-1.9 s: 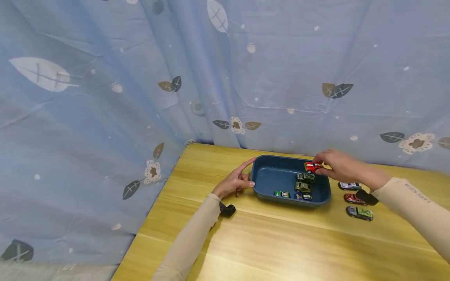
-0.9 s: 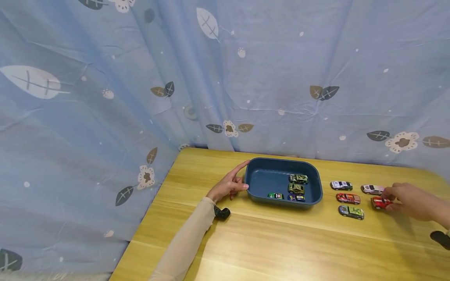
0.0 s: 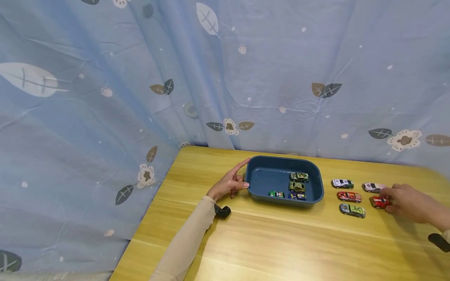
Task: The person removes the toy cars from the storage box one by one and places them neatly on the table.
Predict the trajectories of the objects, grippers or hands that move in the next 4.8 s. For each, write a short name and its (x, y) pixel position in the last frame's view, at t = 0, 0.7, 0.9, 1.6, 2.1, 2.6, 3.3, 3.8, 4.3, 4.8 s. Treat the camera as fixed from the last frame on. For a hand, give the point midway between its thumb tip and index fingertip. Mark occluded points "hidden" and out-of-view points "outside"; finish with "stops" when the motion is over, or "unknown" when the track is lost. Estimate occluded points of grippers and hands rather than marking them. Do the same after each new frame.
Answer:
bright green toy car: (277, 194) (277, 194) (277, 194) (277, 194) (277, 194) (272, 194) (274, 192) (293, 178) (359, 181) (391, 214)
right hand: (384, 206) (380, 193) (359, 185) (294, 187) (280, 193) (273, 196) (272, 194) (291, 179) (358, 184) (393, 216)

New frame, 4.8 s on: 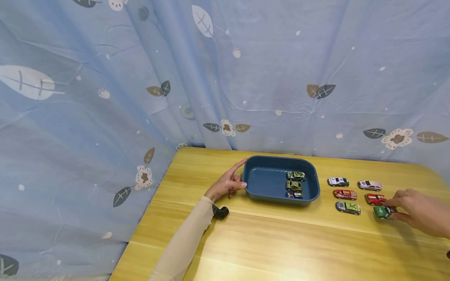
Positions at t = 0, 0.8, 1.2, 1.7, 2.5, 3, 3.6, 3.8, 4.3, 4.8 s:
right hand: (387, 213) (386, 219) (384, 220) (361, 176) (312, 173) (299, 176) (297, 177) (297, 178) (296, 178) (297, 173)

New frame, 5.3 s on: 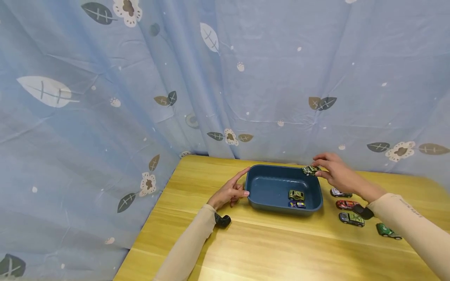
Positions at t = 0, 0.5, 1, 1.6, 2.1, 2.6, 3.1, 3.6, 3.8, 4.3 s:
green camouflage toy car: (312, 170) (357, 174) (405, 197) (407, 202) stops
right hand: (312, 171) (361, 175) (407, 192) (410, 198) (414, 201) (406, 189) (361, 174) (300, 183) (297, 192) (294, 196)

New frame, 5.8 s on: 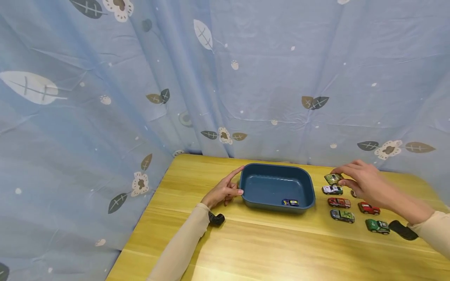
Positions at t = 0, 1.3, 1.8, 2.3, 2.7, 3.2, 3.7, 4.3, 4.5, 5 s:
olive green toy car: (334, 179) (405, 213) stops
right hand: (334, 179) (408, 213) (401, 208) (401, 212) (398, 193) (350, 179) (306, 187) (290, 198) (289, 200) (289, 206)

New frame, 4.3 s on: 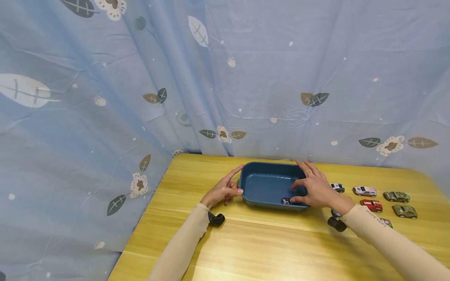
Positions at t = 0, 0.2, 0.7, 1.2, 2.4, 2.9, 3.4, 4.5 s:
dark blue toy car: (289, 201) (289, 201) (289, 203) (292, 196) (406, 204) (420, 221) (416, 229) (416, 230)
right hand: (290, 197) (290, 199) (289, 205) (289, 197) (408, 202) (428, 223) (413, 227) unknown

